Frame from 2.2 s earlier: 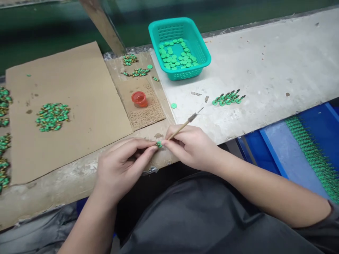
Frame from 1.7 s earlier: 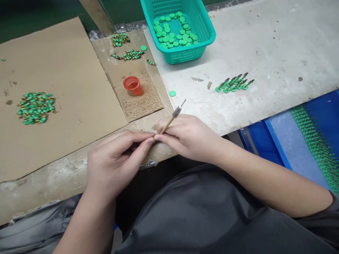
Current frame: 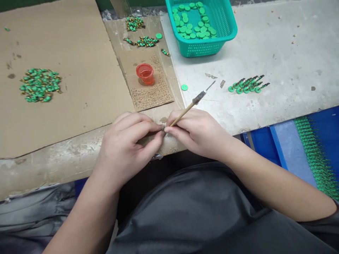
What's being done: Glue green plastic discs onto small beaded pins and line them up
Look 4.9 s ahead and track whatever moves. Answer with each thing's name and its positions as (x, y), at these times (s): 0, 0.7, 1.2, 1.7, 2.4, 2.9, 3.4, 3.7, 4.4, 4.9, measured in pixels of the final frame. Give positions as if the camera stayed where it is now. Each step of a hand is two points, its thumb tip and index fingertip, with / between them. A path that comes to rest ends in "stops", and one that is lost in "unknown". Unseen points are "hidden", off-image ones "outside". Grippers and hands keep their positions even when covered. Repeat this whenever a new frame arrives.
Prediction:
thin wooden glue brush: (190, 107) (188, 103) (224, 109) (207, 93) outside outside (308, 96) (299, 63) (229, 47) outside
green and gold beaded pin: (164, 130) (160, 127) hidden hidden (292, 58) (294, 60) hidden hidden hidden hidden
green plastic disc: hidden (161, 130) (175, 128) hidden (289, 67) (290, 71) hidden hidden hidden hidden
green plastic disc: (184, 87) (184, 87) (184, 87) (184, 87) (184, 87) (169, 97) (151, 107) (141, 114) (145, 124) (144, 122)
left hand: (161, 131)/(162, 134) (160, 130)/(163, 132) (166, 125)/(160, 129) (194, 115)/(175, 123) (234, 83)/(227, 89) (184, 85)/(179, 85) (154, 116)/(156, 120) (135, 122)/(138, 123) (139, 127)/(149, 127) (145, 129)/(150, 132)
right hand: (164, 128)/(163, 135) (164, 126)/(165, 134) (190, 123)/(190, 133) (213, 129)/(202, 115) unknown

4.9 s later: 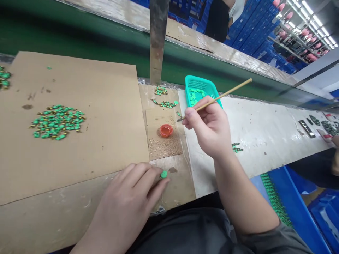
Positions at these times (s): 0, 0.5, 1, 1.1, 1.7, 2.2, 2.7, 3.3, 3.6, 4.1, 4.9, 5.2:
thin wooden glue brush: (215, 100) (184, 114) (183, 112) (185, 112) (203, 162) (204, 167) (206, 113) (186, 111) (209, 118) (203, 166) stops
green plastic disc: (164, 174) (166, 171) (166, 172) (166, 172) (170, 170) stops
left hand: (163, 180)/(164, 182) (159, 189)/(166, 188) (161, 192)/(166, 191) (161, 191)/(166, 190) (161, 199)/(169, 186) (163, 199)/(170, 181) (162, 196)/(171, 183) (163, 196)/(169, 185) (161, 195)/(170, 181) stops
right hand: (183, 106)/(190, 118) (163, 122)/(172, 134) (164, 122)/(171, 134) (165, 121)/(172, 132) (175, 167)/(179, 174) (173, 169)/(177, 177) (174, 126)/(181, 136) (166, 121)/(177, 132) (174, 129)/(180, 140) (173, 170)/(177, 178) stops

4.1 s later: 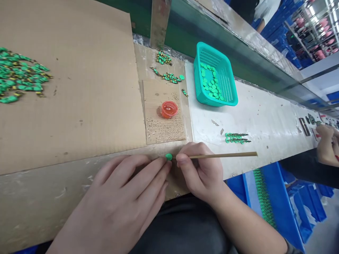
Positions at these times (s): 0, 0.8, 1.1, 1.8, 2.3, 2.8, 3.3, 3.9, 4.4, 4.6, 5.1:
thin wooden glue brush: (215, 156) (217, 157) (213, 157) (236, 173) (214, 207) (223, 202) (220, 198) (238, 196) (250, 204) (233, 206) (231, 155)
green plastic disc: (169, 157) (169, 156) (169, 156) (169, 156) (174, 168) stops
green and gold beaded pin: hidden hidden hidden hidden hidden hidden hidden (198, 209) (217, 221) (193, 223) (174, 163)
left hand: (162, 186)/(173, 167) (160, 186)/(171, 168) (159, 185)/(170, 167) (162, 181)/(174, 165) (166, 185)/(174, 175) outside outside (194, 231)/(200, 218) (218, 222)/(219, 215) (190, 219)/(186, 212) (175, 167)/(171, 163)
right hand: (175, 158)/(181, 167) (177, 157)/(181, 167) (175, 157)/(179, 167) (201, 157)/(194, 159) (190, 181)/(179, 178) (201, 181)/(194, 187) (198, 183)/(192, 188) (202, 214)/(192, 206) outside/(208, 221) (208, 200)/(197, 193) (219, 158)/(229, 155)

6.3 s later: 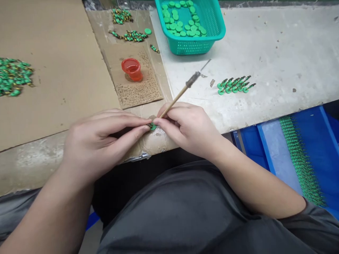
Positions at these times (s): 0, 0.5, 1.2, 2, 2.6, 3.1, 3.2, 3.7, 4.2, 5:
thin wooden glue brush: (184, 90) (171, 92) (192, 97) (168, 100) (211, 112) (211, 120) (212, 121) (204, 111) (189, 106) (169, 93)
green plastic disc: (153, 127) (151, 128) (152, 128) (149, 130) (146, 132) (129, 138) (139, 136) (157, 131) (154, 136) (156, 134)
green and gold beaded pin: (151, 126) (146, 128) (144, 130) (137, 131) (130, 132) hidden hidden (153, 131) (144, 139) (149, 136)
left hand: (147, 126)/(152, 124) (146, 125)/(151, 124) (147, 127)/(150, 127) (146, 129)/(151, 131) (144, 128)/(142, 128) (129, 125)/(127, 132) (137, 126)/(133, 131) (153, 133)/(156, 129) (156, 132)/(157, 132) (154, 132)/(156, 134)
right hand: (152, 118)/(159, 131) (148, 123)/(146, 128) (155, 124)/(158, 134) (147, 128)/(144, 131) (182, 128)/(186, 139) (182, 131)/(183, 143) (182, 130)/(183, 144) (170, 128)/(168, 137) (157, 130)/(154, 137) (154, 128)/(160, 138)

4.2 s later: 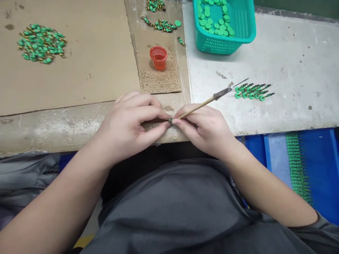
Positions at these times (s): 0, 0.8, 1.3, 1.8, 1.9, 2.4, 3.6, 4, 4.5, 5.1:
thin wooden glue brush: (208, 102) (190, 86) (239, 113) (249, 122) (272, 107) outside outside outside outside outside
green plastic disc: (171, 123) (180, 120) (187, 117) hidden (277, 81) (331, 91) (334, 92) stops
green and gold beaded pin: (170, 121) (179, 117) (187, 113) hidden hidden outside outside stops
handful of green plastic discs: hidden hidden hidden hidden hidden hidden (255, 5) (266, 21) (286, 52) (286, 52)
left hand: (170, 121)/(169, 122) (168, 121)/(168, 123) (173, 119)/(168, 122) (207, 95)/(185, 113) (221, 94)/(196, 105) (264, 91)/(258, 95) (226, 34)/(221, 23) (215, 84)/(208, 77) (207, 45)/(197, 58) (191, 78)/(186, 83)
right hand: (172, 119)/(167, 125) (169, 117)/(172, 128) (202, 124)/(200, 135) (218, 129)/(211, 133) (241, 130)/(244, 112) unknown

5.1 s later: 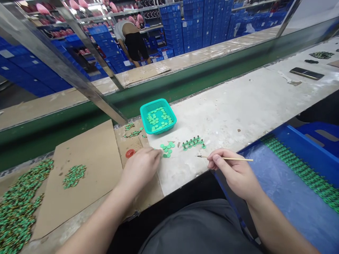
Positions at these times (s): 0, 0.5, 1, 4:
thin wooden glue brush: (225, 158) (215, 166) (212, 170) hidden
left hand: (156, 153)/(157, 155) (158, 148)/(152, 148) (161, 148)/(164, 151) unknown
right hand: (211, 153)/(207, 162) (203, 160)/(195, 169) (198, 164)/(192, 172) unknown

